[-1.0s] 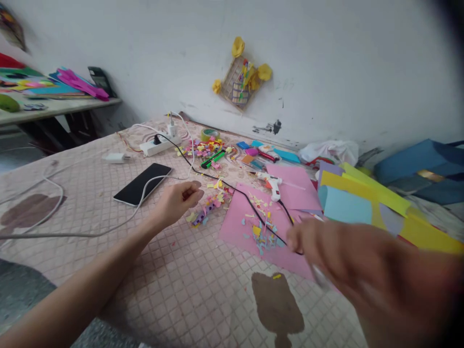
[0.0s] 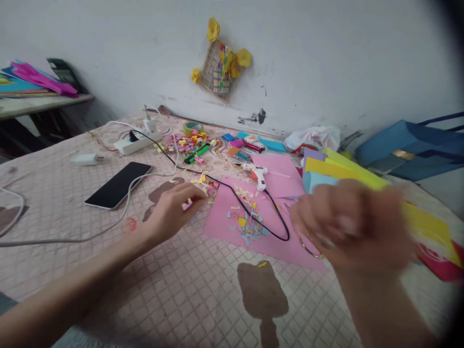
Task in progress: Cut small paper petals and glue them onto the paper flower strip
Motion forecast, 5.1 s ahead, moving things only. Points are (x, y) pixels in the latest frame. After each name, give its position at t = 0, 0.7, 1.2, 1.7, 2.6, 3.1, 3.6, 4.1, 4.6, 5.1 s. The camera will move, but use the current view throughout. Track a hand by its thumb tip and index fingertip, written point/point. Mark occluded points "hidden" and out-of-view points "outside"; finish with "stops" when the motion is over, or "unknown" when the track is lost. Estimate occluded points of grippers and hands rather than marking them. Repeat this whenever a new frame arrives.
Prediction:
white hot glue gun: (258, 173) (258, 173) (258, 173) (258, 173) (258, 173) (258, 173) (258, 172) (261, 160) (243, 166) (235, 173)
small light blue paper petal: hidden hidden hidden hidden (240, 210) (236, 205) (217, 186) (197, 174) stops
left hand: (202, 200)/(205, 202) (229, 213)/(231, 216) (230, 213)/(227, 218) (230, 212)/(226, 215) (238, 215)/(234, 214) (236, 209)/(232, 210) (216, 186)/(211, 190) (195, 174)/(192, 178) stops

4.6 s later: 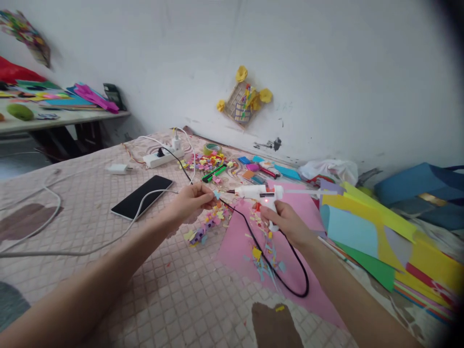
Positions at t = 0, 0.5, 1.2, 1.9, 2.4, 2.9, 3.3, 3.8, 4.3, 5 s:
white hot glue gun: (265, 194) (257, 201) (257, 202) (266, 198) (271, 197) (274, 196) (277, 194) (277, 195) (277, 195) (283, 195)
right hand: (260, 208)/(264, 216) (252, 215)/(248, 211) (253, 215)/(252, 219) (262, 211)/(264, 215) (266, 210)/(269, 216) (268, 209)/(273, 217) (270, 206)/(274, 214) (270, 206)/(274, 215) (270, 206)/(274, 215) (274, 204)/(277, 212)

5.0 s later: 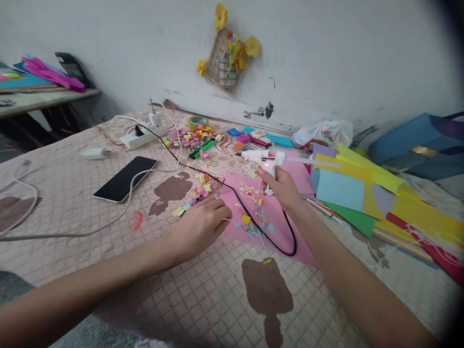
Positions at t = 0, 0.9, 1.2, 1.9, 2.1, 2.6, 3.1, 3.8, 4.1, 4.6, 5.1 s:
white hot glue gun: (268, 159) (271, 161) (264, 163) (257, 169) stops
left hand: (226, 220)/(227, 224) (234, 219)/(236, 221) (243, 198)/(240, 200) (244, 193)/(246, 200) stops
right hand: (260, 171)/(264, 178) (263, 172)/(265, 180) (255, 180)/(257, 181) (249, 190)/(250, 186) stops

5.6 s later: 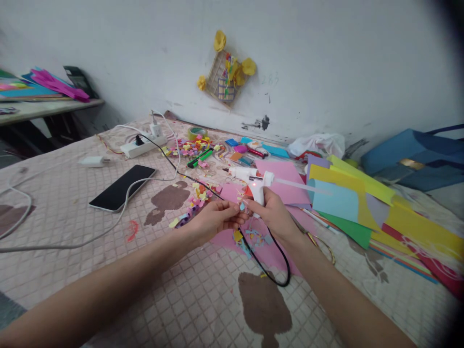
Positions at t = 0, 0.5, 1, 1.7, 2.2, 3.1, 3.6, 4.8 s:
small light blue paper petal: (242, 207) (239, 207) (240, 205) hidden hidden (234, 194) (237, 198) (210, 173)
left hand: (242, 207)/(243, 214) (238, 209)/(239, 212) (239, 205)/(237, 209) (239, 208)/(240, 208) (240, 210)/(241, 211) (232, 193)/(230, 198) (234, 196)/(233, 198) (209, 176)/(206, 180)
right hand: (245, 200)/(250, 198) (243, 201)/(247, 197) (244, 204)/(246, 197) (243, 200)/(247, 200) (243, 199)/(247, 199) (242, 198)/(244, 191) (243, 201)/(245, 195) (244, 198)/(248, 222)

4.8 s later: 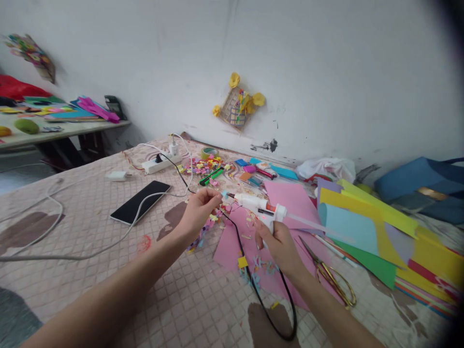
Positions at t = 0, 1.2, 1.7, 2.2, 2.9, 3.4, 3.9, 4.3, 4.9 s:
white hot glue gun: (265, 211) (265, 210) (274, 204) stops
small light blue paper petal: (225, 194) (225, 194) (198, 214) hidden hidden hidden hidden (192, 236) (193, 237)
left hand: (224, 197)/(221, 201) (224, 197)/(221, 201) (196, 220)/(195, 222) (188, 235)/(188, 238) (188, 235)/(190, 241) (187, 238)/(189, 244) (188, 239)/(190, 245) (186, 239)/(188, 238) (187, 241)/(192, 240)
right hand: (257, 221)/(260, 246) (257, 221)/(260, 244) (264, 213)/(265, 224) (264, 213)/(265, 225) (262, 212)/(265, 223) (262, 213)/(263, 222) (262, 213)/(262, 221) (262, 212)/(262, 220) (262, 212)/(264, 224)

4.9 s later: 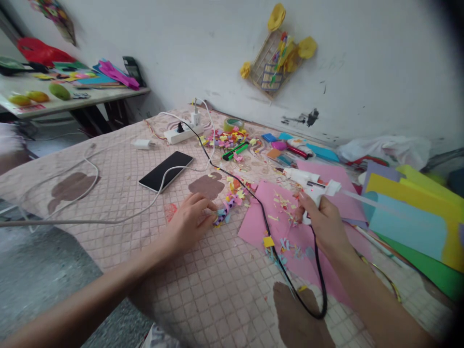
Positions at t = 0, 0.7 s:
left hand: (213, 214)/(217, 214) (205, 215)/(209, 207)

